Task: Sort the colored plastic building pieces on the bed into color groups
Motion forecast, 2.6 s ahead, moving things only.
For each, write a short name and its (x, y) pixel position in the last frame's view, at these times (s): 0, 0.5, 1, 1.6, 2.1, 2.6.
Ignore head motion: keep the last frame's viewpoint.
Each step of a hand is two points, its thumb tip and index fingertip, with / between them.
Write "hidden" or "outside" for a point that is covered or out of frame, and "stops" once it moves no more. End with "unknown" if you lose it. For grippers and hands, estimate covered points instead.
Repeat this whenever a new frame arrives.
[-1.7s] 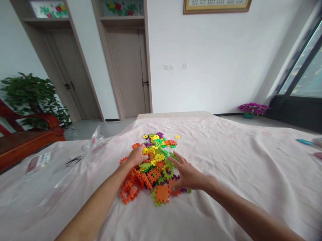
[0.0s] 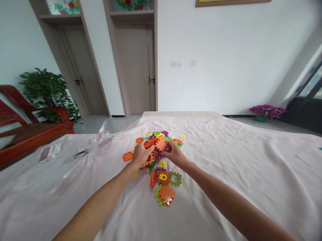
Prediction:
pile of colorful plastic building pieces: (157, 159) (160, 163) (158, 162) (159, 167) (157, 167) (158, 169)
left hand: (153, 145)/(152, 144) (150, 145)/(144, 141) (157, 136)/(157, 135) (145, 180)/(151, 149) (156, 156)/(157, 145) (148, 176)/(158, 153)
right hand: (161, 153)/(163, 142) (170, 140)/(172, 138) (160, 135)/(157, 135) (179, 163)/(172, 146) (165, 165)/(161, 148) (173, 166)/(166, 143)

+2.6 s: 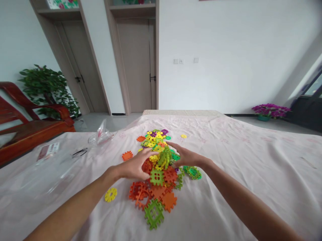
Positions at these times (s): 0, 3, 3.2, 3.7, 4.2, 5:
pile of colorful plastic building pieces: (158, 171) (158, 168) (158, 166) (153, 164) (153, 161) (144, 153)
left hand: (148, 178)/(158, 153) (156, 166)/(158, 157) (149, 154)/(150, 149) (177, 214)/(184, 186) (153, 162)/(159, 157) (171, 157)/(176, 156)

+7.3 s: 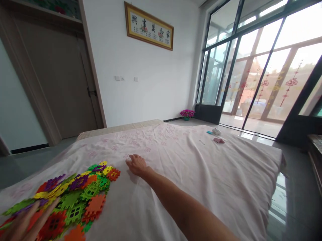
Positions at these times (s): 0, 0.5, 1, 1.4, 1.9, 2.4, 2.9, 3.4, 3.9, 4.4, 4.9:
pile of colorful plastic building pieces: hidden hidden (66, 213) (68, 205) (74, 195) (69, 196) (59, 193) stops
lime green square tile: hidden hidden hidden hidden (84, 175) (77, 179) (82, 192) (104, 206) (102, 194) hidden hidden

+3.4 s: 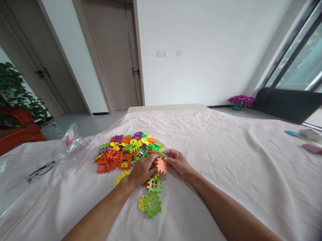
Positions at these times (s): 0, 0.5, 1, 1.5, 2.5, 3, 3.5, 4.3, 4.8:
pile of colorful plastic building pieces: (129, 154) (129, 154) (129, 154) (129, 154) (129, 154) (129, 154) (129, 154) (138, 158) (138, 161)
lime green square tile: (155, 174) (153, 163) hidden hidden hidden hidden hidden hidden hidden
left hand: (159, 168)/(160, 155) (151, 158)/(151, 158) (149, 154)/(148, 154) (153, 156)/(151, 163) (153, 159)/(147, 164) (154, 161)/(149, 163) (144, 154)/(140, 158) (126, 146)/(125, 145) unknown
right hand: (165, 158)/(163, 155) (163, 155)/(163, 158) (164, 155)/(163, 152) (161, 160)/(162, 162) (162, 162)/(163, 162) (161, 164)/(164, 166) (167, 153)/(166, 161) (164, 155)/(160, 152) (164, 156)/(164, 146)

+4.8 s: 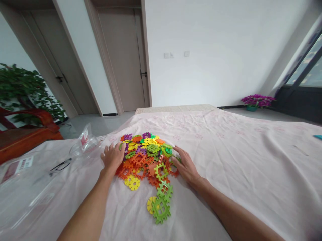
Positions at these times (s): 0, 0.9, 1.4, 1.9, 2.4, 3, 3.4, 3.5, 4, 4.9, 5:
pile of colorful plastic building pieces: (147, 163) (150, 166) (150, 168) (151, 169) (149, 176) (151, 172) (152, 178) (154, 179) (155, 188) (154, 161) (153, 161)
right hand: (172, 158)/(172, 148) (150, 150)/(150, 137) (166, 141)/(164, 138) (169, 146)/(167, 143) (170, 145)/(166, 144) (168, 147)/(166, 143) (166, 149)/(165, 147) (162, 149)/(163, 149) (159, 150)/(152, 144) (162, 147)/(161, 136) (167, 162)/(165, 140)

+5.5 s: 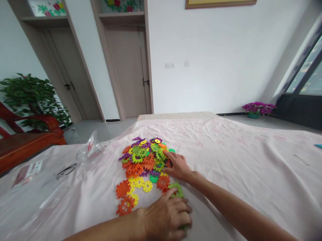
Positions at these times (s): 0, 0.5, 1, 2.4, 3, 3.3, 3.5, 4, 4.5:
orange square frame piece: (181, 179) (181, 179) (166, 155) (183, 146) stops
lime green square frame piece: hidden hidden hidden (168, 155) (170, 148) (191, 139) (200, 143) stops
left hand: (185, 231)/(189, 223) (147, 156)/(150, 156) (130, 148)/(129, 147) (124, 151)/(127, 150) stops
right hand: (164, 170)/(164, 152) (170, 143)/(166, 144) (166, 158)/(166, 154) (179, 148)/(178, 145) (174, 148)/(173, 151) (192, 141)/(193, 137) (200, 143)/(202, 139) (198, 146)/(199, 143) (167, 151)/(164, 143)

